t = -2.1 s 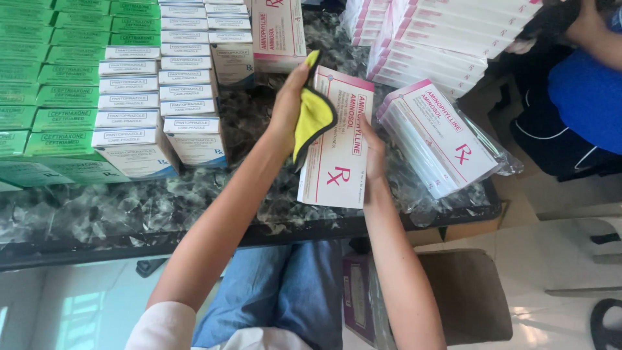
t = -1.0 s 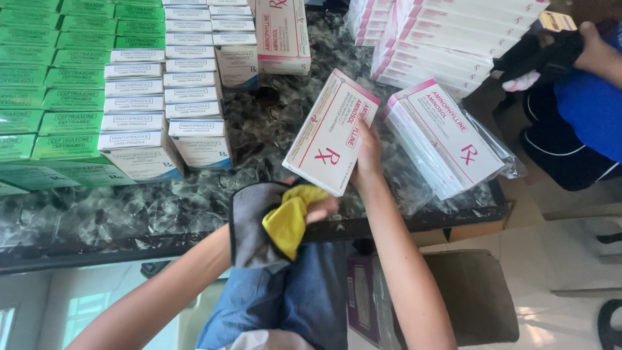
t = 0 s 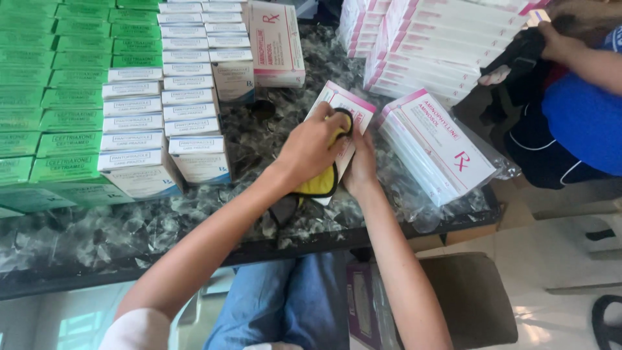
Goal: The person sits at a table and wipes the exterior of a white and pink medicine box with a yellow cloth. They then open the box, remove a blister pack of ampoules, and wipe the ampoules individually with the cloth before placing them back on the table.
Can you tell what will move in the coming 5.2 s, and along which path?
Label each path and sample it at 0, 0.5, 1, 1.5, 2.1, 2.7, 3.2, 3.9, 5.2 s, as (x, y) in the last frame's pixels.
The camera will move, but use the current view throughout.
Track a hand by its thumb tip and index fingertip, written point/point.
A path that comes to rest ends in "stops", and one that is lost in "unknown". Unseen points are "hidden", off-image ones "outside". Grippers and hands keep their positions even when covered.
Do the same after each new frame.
white and pink Aminophylline box: (330, 141) (331, 148) (326, 148) (328, 157) (336, 160) (343, 150) (344, 144) (333, 135) (335, 136)
yellow and grey cloth: (316, 170) (325, 149) (305, 157) (291, 149) (296, 134) (291, 149) (292, 161) (284, 178) (244, 182)
left hand: (346, 137)/(345, 122) (353, 129)/(354, 111) (343, 139)/(359, 116) (326, 128)/(331, 100) (333, 123)/(330, 94) (325, 101)/(314, 111) (323, 107)/(309, 129) (348, 172)/(352, 138) (325, 189)/(324, 181)
right hand: (356, 127)/(351, 115) (364, 126)/(346, 119) (361, 128)/(343, 119) (353, 134)/(340, 125) (363, 140)/(348, 128) (373, 135)/(354, 123) (375, 121)/(354, 114) (374, 113)/(345, 113) (368, 110)/(331, 112)

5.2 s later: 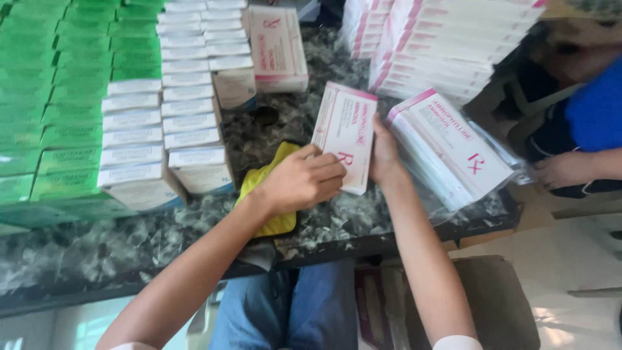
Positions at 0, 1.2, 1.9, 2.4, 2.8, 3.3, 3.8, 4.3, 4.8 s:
white and pink Aminophylline box: (344, 138) (341, 134) (342, 133) (341, 131) (336, 130) (338, 125) (334, 125) (339, 123) (338, 122)
left hand: (335, 193)/(334, 185) (327, 180)/(327, 175) (331, 198)/(337, 193) (315, 178)/(306, 183) (309, 175)/(306, 175) (310, 169)/(302, 176) (308, 167)/(299, 173) (312, 174)/(306, 176) (316, 168)/(292, 148)
right hand: (378, 110)/(339, 113) (378, 111)/(352, 110) (378, 109)/(351, 109) (377, 110)/(356, 107) (376, 111)/(355, 105) (381, 109)/(358, 98) stops

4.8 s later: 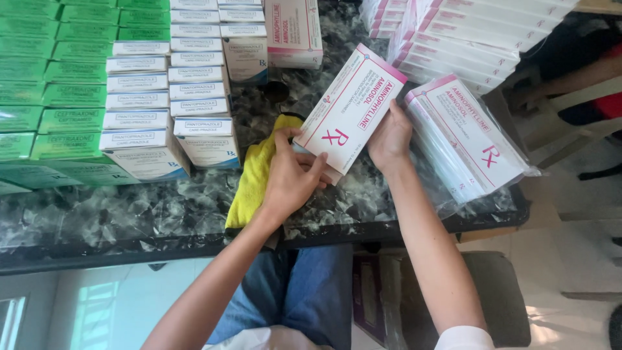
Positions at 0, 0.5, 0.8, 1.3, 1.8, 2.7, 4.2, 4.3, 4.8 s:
white and pink Aminophylline box: (351, 111) (347, 112) (345, 115) (346, 117) (353, 116) (352, 134) (347, 139) (347, 140) (346, 147)
left hand: (325, 157)/(302, 135) (323, 147)/(296, 127) (324, 149)/(294, 130) (325, 154)/(299, 134) (328, 157)/(311, 142) (335, 184)/(340, 162) (336, 190)/(335, 171) (339, 192)/(336, 173) (339, 193)/(338, 175)
right hand: (395, 99)/(374, 87) (393, 96)/(369, 85) (390, 98)/(367, 90) (389, 99)/(366, 93) (395, 98)/(371, 93) (384, 105)/(383, 95) (344, 210)/(344, 205) (346, 213)/(345, 207) (349, 234)/(347, 230)

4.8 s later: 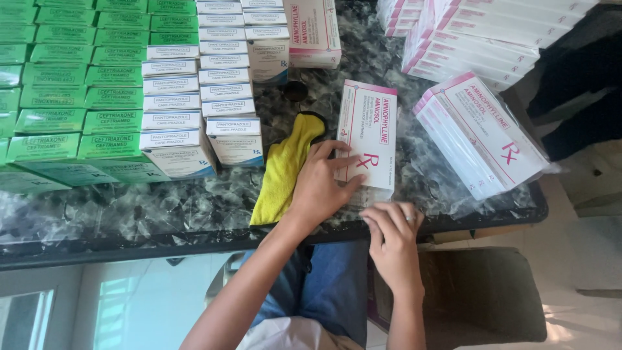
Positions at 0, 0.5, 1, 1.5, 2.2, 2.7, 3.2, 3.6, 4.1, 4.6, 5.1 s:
white and pink Aminophylline box: (366, 134) (367, 135) (369, 136) (370, 137) (369, 101) (367, 90) (365, 89) (364, 80) (366, 56) (416, 97) (377, 138)
clear blister pack of ampoules: (367, 197) (362, 218) (364, 220) (369, 231) (373, 190) (369, 178) (376, 182) (394, 194) (408, 180) (405, 164) hidden
left hand: (359, 180)/(358, 162) (359, 180)/(357, 161) (361, 180)/(359, 160) (365, 182)/(363, 162) (366, 127)/(355, 113) (371, 123)/(373, 109) (369, 120)/(373, 110) (368, 116)/(373, 97) (348, 98)/(369, 74) (355, 118)/(366, 100) (316, 136)/(339, 155)
right hand: (368, 219)/(367, 215) (365, 252)/(366, 246) (381, 242)/(368, 249) (395, 267)/(385, 245) (389, 218)/(384, 231) (338, 192)/(403, 156) (364, 214)/(400, 177) (386, 229)/(421, 193) (393, 214)/(427, 186) (372, 168)/(443, 130) (375, 180)/(442, 116)

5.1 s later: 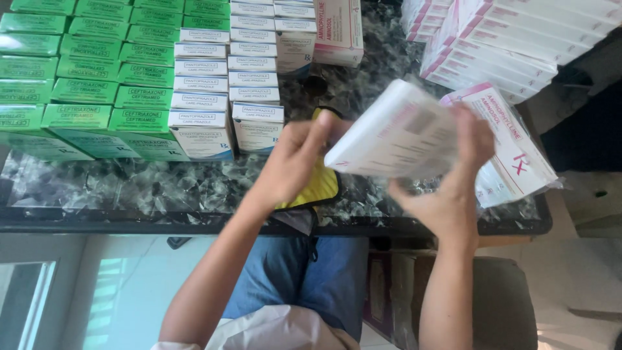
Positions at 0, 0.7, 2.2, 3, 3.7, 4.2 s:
white and pink Aminophylline box: (398, 133) (450, 137) (404, 131) (435, 132) (459, 121) (493, 140)
yellow and grey cloth: (309, 180) (361, 123) (318, 134) (435, 182) (390, 145) (354, 139)
left hand: (340, 125)/(359, 147) (336, 156)/(338, 118) (294, 79)/(325, 95) (413, 210)/(432, 180) (389, 193)/(399, 151) (361, 143)/(353, 139)
right hand: (389, 176)/(468, 117) (395, 138)/(450, 133) (387, 183)/(468, 117) (478, 171)/(432, 118) (471, 136)/(445, 105) (475, 203)/(499, 107)

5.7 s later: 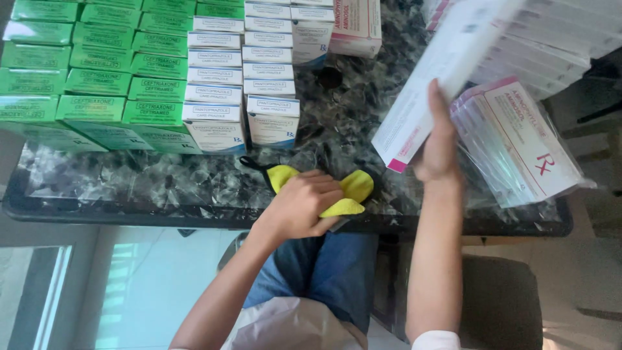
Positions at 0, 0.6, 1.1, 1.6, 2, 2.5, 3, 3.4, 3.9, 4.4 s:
white and pink Aminophylline box: (442, 73) (404, 45) (416, 22) (395, 34) (384, 45) (358, 48) (359, 54) stops
yellow and grey cloth: (319, 192) (322, 193) (323, 194) (323, 190) (322, 191) (322, 189) (323, 187) (323, 189) (323, 190) (316, 180)
clear blister pack of ampoules: hidden (415, 140) (415, 140) (415, 140) (415, 140) (415, 140) (415, 140) (415, 140) (410, 140) (403, 168)
left hand: (336, 221)/(338, 199) (335, 217)/(336, 198) (336, 215)/(335, 199) (333, 214)/(334, 198) (331, 217)/(331, 200) (331, 215)/(327, 199) (331, 213)/(329, 197) (332, 213)/(329, 198) (333, 216)/(331, 198) (349, 167)/(337, 145)
right hand: (441, 87)/(422, 74) (377, 72)/(436, 54) (386, 47)/outside (408, 72)/outside (418, 33)/(364, 19) (386, 35)/(343, 27) (430, 68)/(415, 16) (414, 146)/(452, 122) (393, 171)/(444, 132) (412, 207)/(433, 145)

